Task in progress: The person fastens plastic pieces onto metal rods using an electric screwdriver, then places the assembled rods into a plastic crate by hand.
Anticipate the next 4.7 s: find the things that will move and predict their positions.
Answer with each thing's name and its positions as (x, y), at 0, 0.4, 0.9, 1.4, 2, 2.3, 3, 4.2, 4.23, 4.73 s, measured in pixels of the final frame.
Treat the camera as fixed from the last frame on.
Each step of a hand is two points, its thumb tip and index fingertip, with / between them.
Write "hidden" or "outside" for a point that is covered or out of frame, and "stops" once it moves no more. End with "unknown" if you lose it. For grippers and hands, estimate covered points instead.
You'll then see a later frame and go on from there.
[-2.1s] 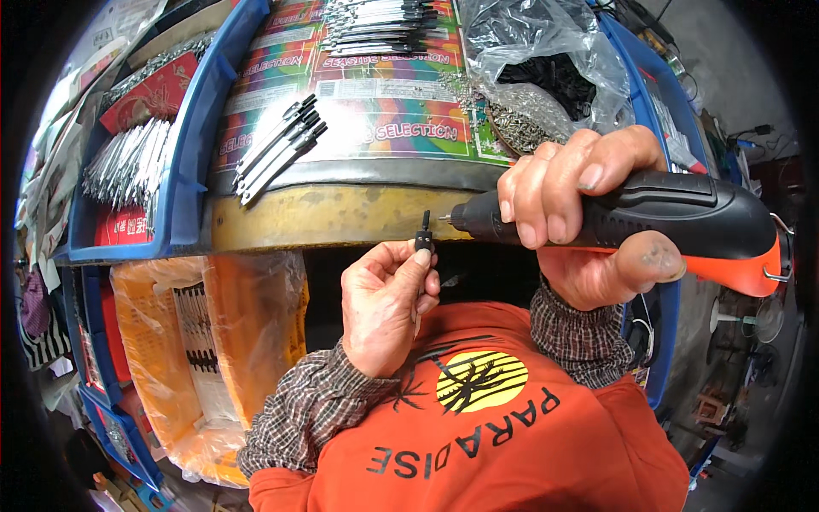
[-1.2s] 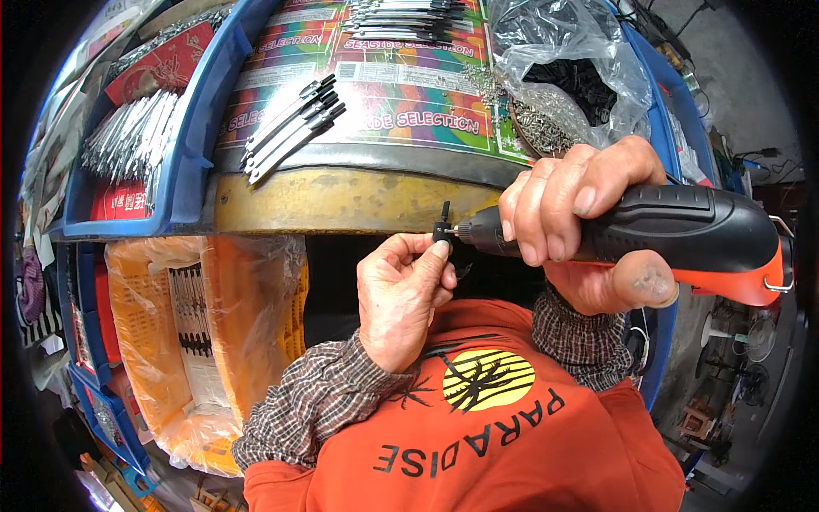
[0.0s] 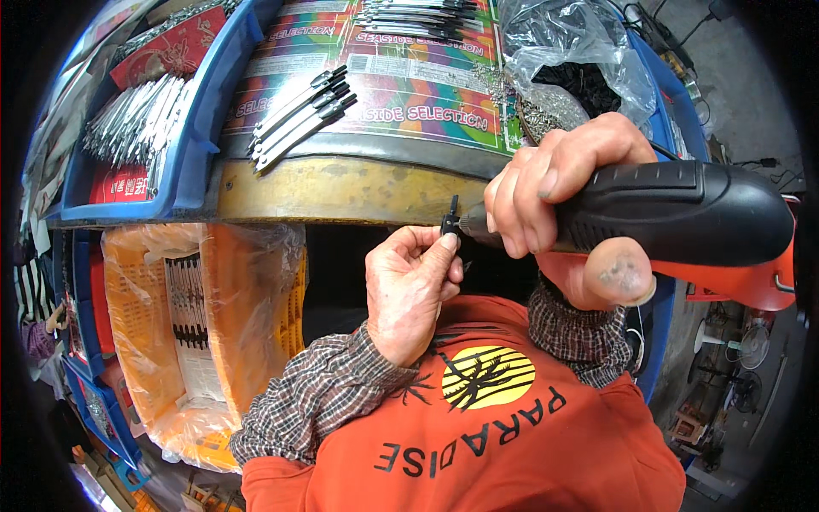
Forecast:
black and orange electric screwdriver: (642, 220) (633, 225) (634, 221) (635, 225) (676, 259) (696, 255) (700, 221) (682, 208) stops
metal rod with black plastic head: (449, 232) (449, 231) (451, 231) (449, 231) (447, 243) (397, 242) (299, 103) hidden hidden hidden
bunch of black-tipped metal rods: (301, 118) (301, 118) (301, 118) (301, 118) (301, 118) (301, 118) (301, 118) (300, 115) (301, 114) (328, 122)
left hand: (453, 234)/(453, 238) (454, 235)/(454, 239) (458, 234)/(457, 239) (454, 233)/(454, 240) (453, 249)/(443, 251) (403, 246)/(393, 245) (309, 137)/(287, 94) (293, 104)/(297, 92) (296, 104)/(299, 91) (333, 138)/(333, 115)
right hand: (618, 293)/(544, 165) (633, 343)/(560, 180) (580, 327)/(523, 177) (559, 337)/(518, 181) (650, 358)/(599, 200) (682, 338)/(644, 209) (682, 257)/(633, 175) (659, 238)/(622, 169) (655, 236)/(620, 168) (645, 243)/(623, 168)

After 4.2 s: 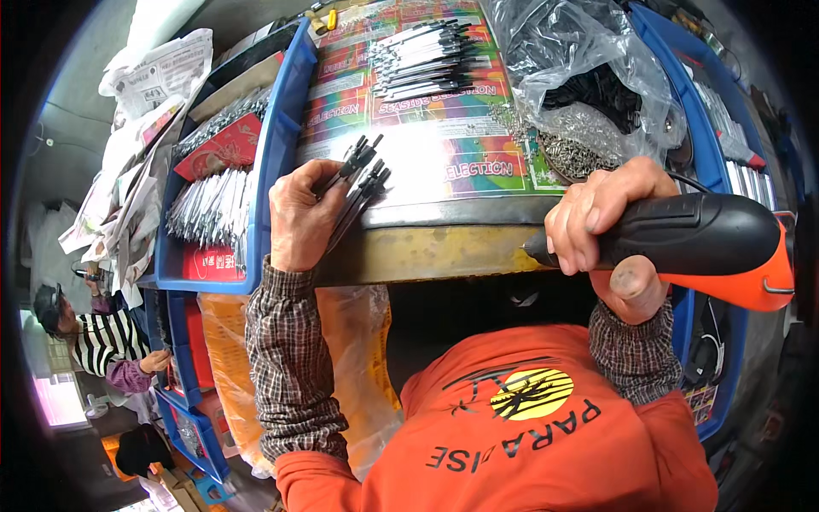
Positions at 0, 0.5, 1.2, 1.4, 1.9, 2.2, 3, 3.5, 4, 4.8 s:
bunch of black-tipped metal rods: (351, 192) (371, 198) (378, 193) (346, 189) (344, 182) (349, 181) (364, 183) (368, 182) (371, 178) (337, 155)
left hand: (344, 184)/(344, 172) (379, 211)/(375, 191) (377, 209)/(377, 180) (337, 186)/(328, 159) (355, 188)/(328, 163) (363, 199)/(333, 173) (374, 198)/(345, 169) (378, 197)/(351, 168) (373, 191)/(363, 167) (353, 161)/(347, 156)
right hand: (624, 283)/(605, 205) (618, 288)/(608, 203) (623, 291)/(609, 208) (623, 284)/(612, 206) (627, 269)/(608, 199) (621, 270)/(602, 201) (614, 275)/(596, 205) (598, 274)/(599, 198) (620, 270)/(599, 203) (596, 272)/(601, 204)

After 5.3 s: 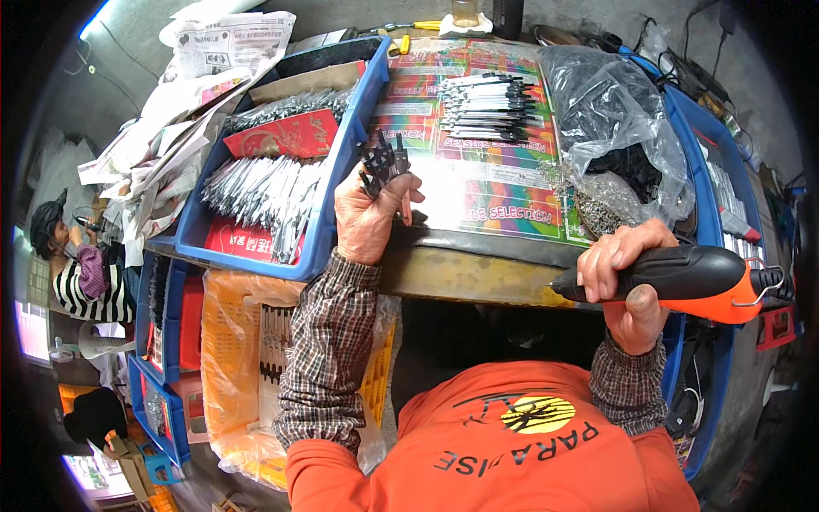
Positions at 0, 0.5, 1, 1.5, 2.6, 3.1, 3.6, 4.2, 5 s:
black and orange electric screwdriver: (663, 278) (658, 278) (604, 264) (603, 273) (592, 258) (593, 256) (597, 258) (598, 260) (597, 270)
bunch of black-tipped metal rods: (386, 177) (419, 248) (350, 319) (305, 385) (314, 408) (312, 407) (314, 405) (313, 407) (305, 408)
left hand: (407, 177)/(407, 169) (424, 231)/(443, 230) (357, 320)/(359, 317) (308, 391)/(307, 386) (308, 409)/(302, 402) (298, 405)/(299, 403) (305, 406)/(306, 406) (301, 407)/(302, 406) (280, 359)/(277, 357)
right hand: (624, 297)/(627, 254) (636, 298)/(631, 246) (646, 271)/(622, 237) (614, 268)/(603, 257) (601, 239)/(592, 230) (602, 237)/(595, 229) (605, 246)/(596, 233) (609, 243)/(601, 231) (613, 267)/(600, 249)

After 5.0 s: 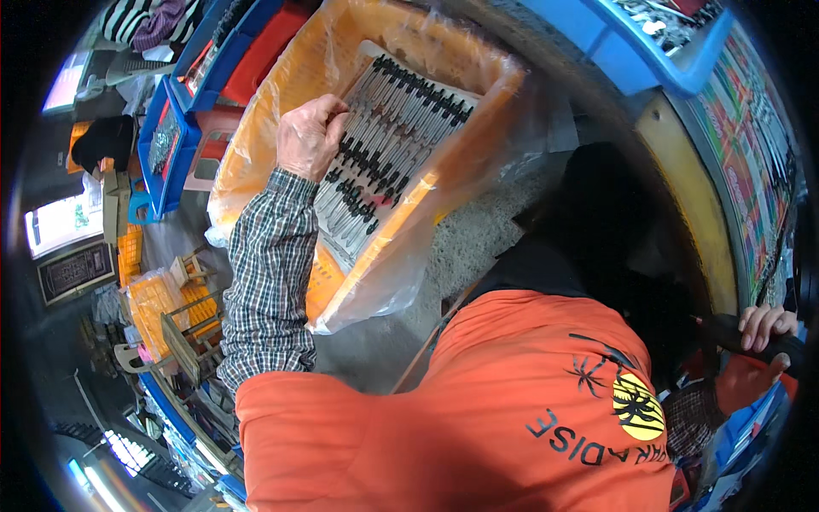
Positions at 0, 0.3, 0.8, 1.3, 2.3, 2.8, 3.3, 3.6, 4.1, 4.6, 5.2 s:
black and orange electric screwdriver: (763, 343) (761, 358) (766, 339) (767, 324) (766, 324) (766, 324) hidden hidden hidden hidden hidden
left hand: (341, 116)/(338, 113) (361, 101)/(357, 96) (314, 187)/(315, 186) (320, 187)/(320, 190) (311, 183)/(312, 180) (308, 185)/(309, 184) (335, 117)/(337, 106) (508, 96)/(542, 74) (750, 117)/(761, 114) (763, 126)/(764, 122) (766, 138)/(769, 129)

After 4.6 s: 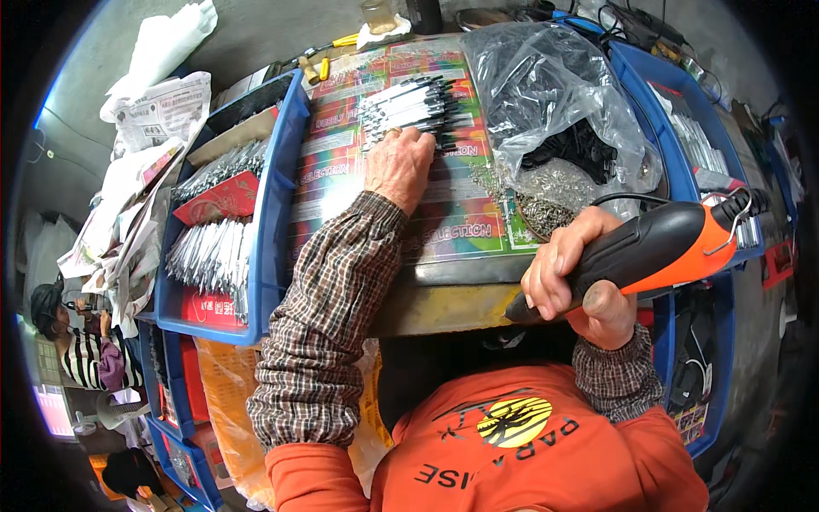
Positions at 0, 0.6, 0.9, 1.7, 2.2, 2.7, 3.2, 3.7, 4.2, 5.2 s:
black and orange electric screwdriver: (633, 256) (625, 215) (610, 204) (599, 199) (604, 224) (608, 230) (618, 225) (614, 209) (612, 216) (613, 241)
metal rod with black plastic head: hidden (410, 164) (409, 182) (443, 258) (461, 275) (462, 276) stops
left hand: (427, 154)/(426, 148) (428, 170)/(422, 160) (423, 188)/(419, 171) (444, 264)/(447, 248) (455, 284)/(457, 276) (453, 282)/(462, 261) stops
right hand: (595, 303)/(571, 256) (598, 224)/(583, 194) (578, 191)/(573, 176) (567, 193)/(553, 167) (655, 225)/(583, 189) (673, 235)/(588, 195) (679, 224)/(604, 189) (595, 196)/(581, 176) (624, 211)/(581, 180) (675, 251)/(599, 204)

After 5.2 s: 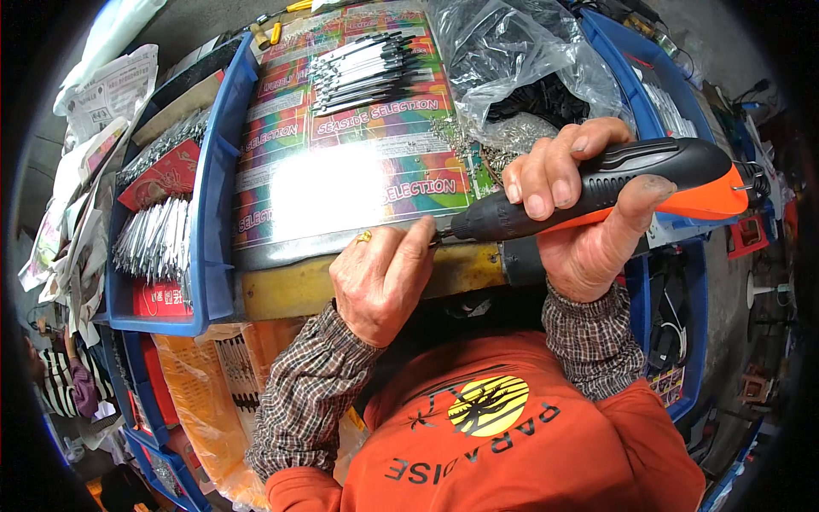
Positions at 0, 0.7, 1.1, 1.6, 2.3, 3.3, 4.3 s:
black and orange electric screwdriver: (607, 187) (617, 188) (618, 190) (618, 192) (618, 193) (643, 251) (580, 312)
metal rod with black plastic head: (431, 239) (437, 237) (435, 239) (437, 239) (433, 246) (411, 292) (427, 299)
left hand: (416, 249)/(425, 227) (417, 249)/(430, 234) (419, 251)/(427, 237) (419, 252)/(430, 237) (419, 253)/(426, 244) (415, 300)/(415, 282) (429, 302)/(432, 301)
right hand: (677, 198)/(587, 146) (691, 194)/(599, 149) (676, 193)/(600, 148) (678, 195)/(603, 152) (677, 197)/(604, 153) (705, 308)/(613, 202) (626, 390)/(535, 267)

